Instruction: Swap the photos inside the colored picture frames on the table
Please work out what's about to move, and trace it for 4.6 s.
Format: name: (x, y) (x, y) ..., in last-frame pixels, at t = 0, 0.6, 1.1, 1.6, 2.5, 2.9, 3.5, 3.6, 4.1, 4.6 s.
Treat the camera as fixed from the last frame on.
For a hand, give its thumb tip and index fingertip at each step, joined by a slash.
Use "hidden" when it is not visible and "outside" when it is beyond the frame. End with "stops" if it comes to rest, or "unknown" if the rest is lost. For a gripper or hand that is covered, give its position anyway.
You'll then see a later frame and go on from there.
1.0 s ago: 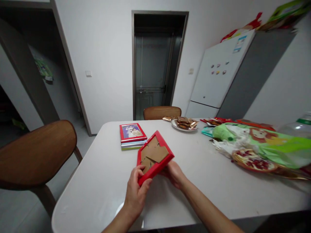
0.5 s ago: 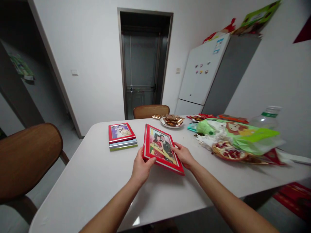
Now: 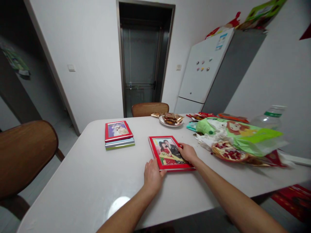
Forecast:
red frame for purple wedding photo: (118, 130) (118, 130) (115, 131) (115, 144) (120, 178) stops
purple wedding photo with cream back: (118, 129) (118, 129) (115, 131) (117, 143) hidden hidden hidden hidden hidden hidden
left hand: (166, 171)/(161, 160) (116, 149)/(114, 147) (115, 150)/(116, 150) (108, 150)/(110, 151) (129, 203)/(136, 193) (127, 207)/(126, 185) (122, 209)/(118, 194) (120, 209)/(117, 195) (116, 209)/(114, 198) (116, 208)/(114, 198)
right hand: (177, 146)/(176, 145) (121, 144)/(120, 136) (116, 143)/(115, 136) (112, 155)/(111, 151) (137, 170)/(134, 162) (138, 169)/(137, 161) (131, 171)/(128, 166) (126, 182)/(122, 178) (120, 191)/(116, 192) (113, 172)/(112, 171)

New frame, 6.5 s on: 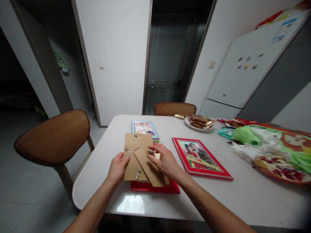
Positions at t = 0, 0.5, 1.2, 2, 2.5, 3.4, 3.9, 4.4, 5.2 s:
red frame for purple wedding photo: (155, 168) (155, 168) (156, 162) (158, 166) (156, 165) stops
brown backing board of red frame: (142, 158) (120, 162) (116, 163) stops
purple wedding photo with cream back: hidden (153, 165) (153, 159) (136, 163) (137, 163) (152, 154) (159, 163) (158, 163) (157, 165)
left hand: (131, 157)/(130, 155) (110, 158)/(109, 158) (165, 178)/(166, 160) (123, 170)/(123, 161) (130, 176)/(132, 165) (146, 161)/(144, 151) (145, 177)/(145, 165) (145, 180)/(146, 169) (112, 182)/(110, 170)
right hand: (150, 156)/(149, 149) (167, 162)/(166, 153) (163, 154)/(167, 141) (170, 161)/(169, 156) (156, 161)/(155, 154) (161, 151)/(159, 145) (167, 155)/(161, 150) (165, 153)/(161, 151) (127, 175)/(128, 164)

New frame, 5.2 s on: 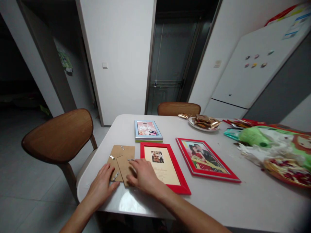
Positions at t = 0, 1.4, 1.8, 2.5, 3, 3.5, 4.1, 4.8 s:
brown backing board of red frame: (121, 164) (159, 163) (161, 162) (159, 164) stops
left hand: (117, 181)/(114, 169) (154, 180)/(158, 173) (158, 185)/(155, 166) (157, 181)/(157, 173) (156, 180)/(156, 174) (156, 179)/(156, 174) (155, 180)/(156, 176) (154, 180)/(154, 181)
right hand: (131, 175)/(132, 163) (171, 176)/(166, 167) (172, 175)/(167, 166) (170, 177)/(165, 171) (168, 162)/(167, 161) (170, 159)/(167, 160) (160, 160)/(156, 159) (153, 150)/(152, 150)

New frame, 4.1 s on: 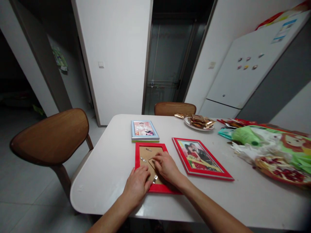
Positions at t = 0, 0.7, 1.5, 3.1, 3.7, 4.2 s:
red frame for purple wedding photo: (155, 166) (155, 166) (155, 166) (155, 166) (180, 151) (204, 150)
purple wedding photo with cream back: hidden hidden hidden hidden (177, 153) (205, 148)
left hand: (151, 180)/(152, 177) (149, 180)/(150, 181) (147, 178)/(150, 179) (144, 204)/(144, 185) (194, 179)/(188, 159) (191, 198)/(187, 172)
right hand: (156, 160)/(152, 160) (148, 150)/(147, 150) (157, 179)/(154, 182) (158, 195)/(155, 187) (187, 166)/(188, 146) (230, 159)/(231, 148)

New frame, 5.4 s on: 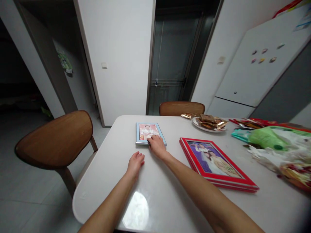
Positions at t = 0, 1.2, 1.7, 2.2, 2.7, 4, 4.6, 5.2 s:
light blue picture frame: (150, 133) (159, 179) stops
brown backing board of blue frame: hidden (157, 175) (156, 175) (156, 175) (156, 175) (156, 175) (154, 174) (144, 171)
left hand: (144, 154)/(142, 151) (157, 210)/(159, 190) (156, 212)/(155, 196) (155, 211)/(155, 200) (155, 212)/(156, 193) (153, 210)/(150, 199) (153, 211)/(150, 199) (133, 180)/(131, 167)
right hand: (150, 145)/(148, 141) (176, 179)/(172, 167) (168, 168)/(165, 167) (157, 164)/(156, 162) (142, 172)/(143, 171) (157, 196)/(154, 191) (157, 187)/(157, 172) (150, 182)/(147, 169)

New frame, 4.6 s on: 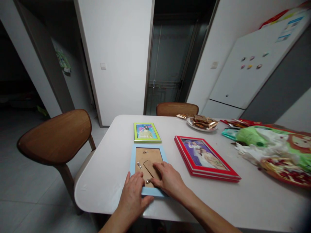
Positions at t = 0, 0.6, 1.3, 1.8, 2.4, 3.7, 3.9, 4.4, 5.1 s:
light blue picture frame: (151, 169) (151, 169) (151, 169) (152, 165) (153, 165) (158, 170) stops
brown backing board of blue frame: (151, 167) (141, 162) (118, 168) (112, 168) stops
pink wedding photo with cream back: hidden hidden (153, 167) (151, 162) (151, 161) (133, 166) (133, 166) (139, 156) (157, 166)
left hand: (149, 198)/(146, 188) (131, 170)/(130, 160) (105, 171)/(105, 162) (165, 185)/(162, 164) (167, 183)/(159, 160) (126, 186)/(129, 173) (129, 187)/(135, 170) (133, 160)/(137, 157) (147, 187)/(145, 169)
right hand: (153, 178)/(153, 165) (146, 172)/(144, 161) (168, 166)/(167, 155) (167, 161)/(168, 144) (162, 159)/(164, 143) (155, 166)/(152, 157) (147, 166)/(144, 154) (148, 155)/(146, 149) (164, 156)/(160, 148)

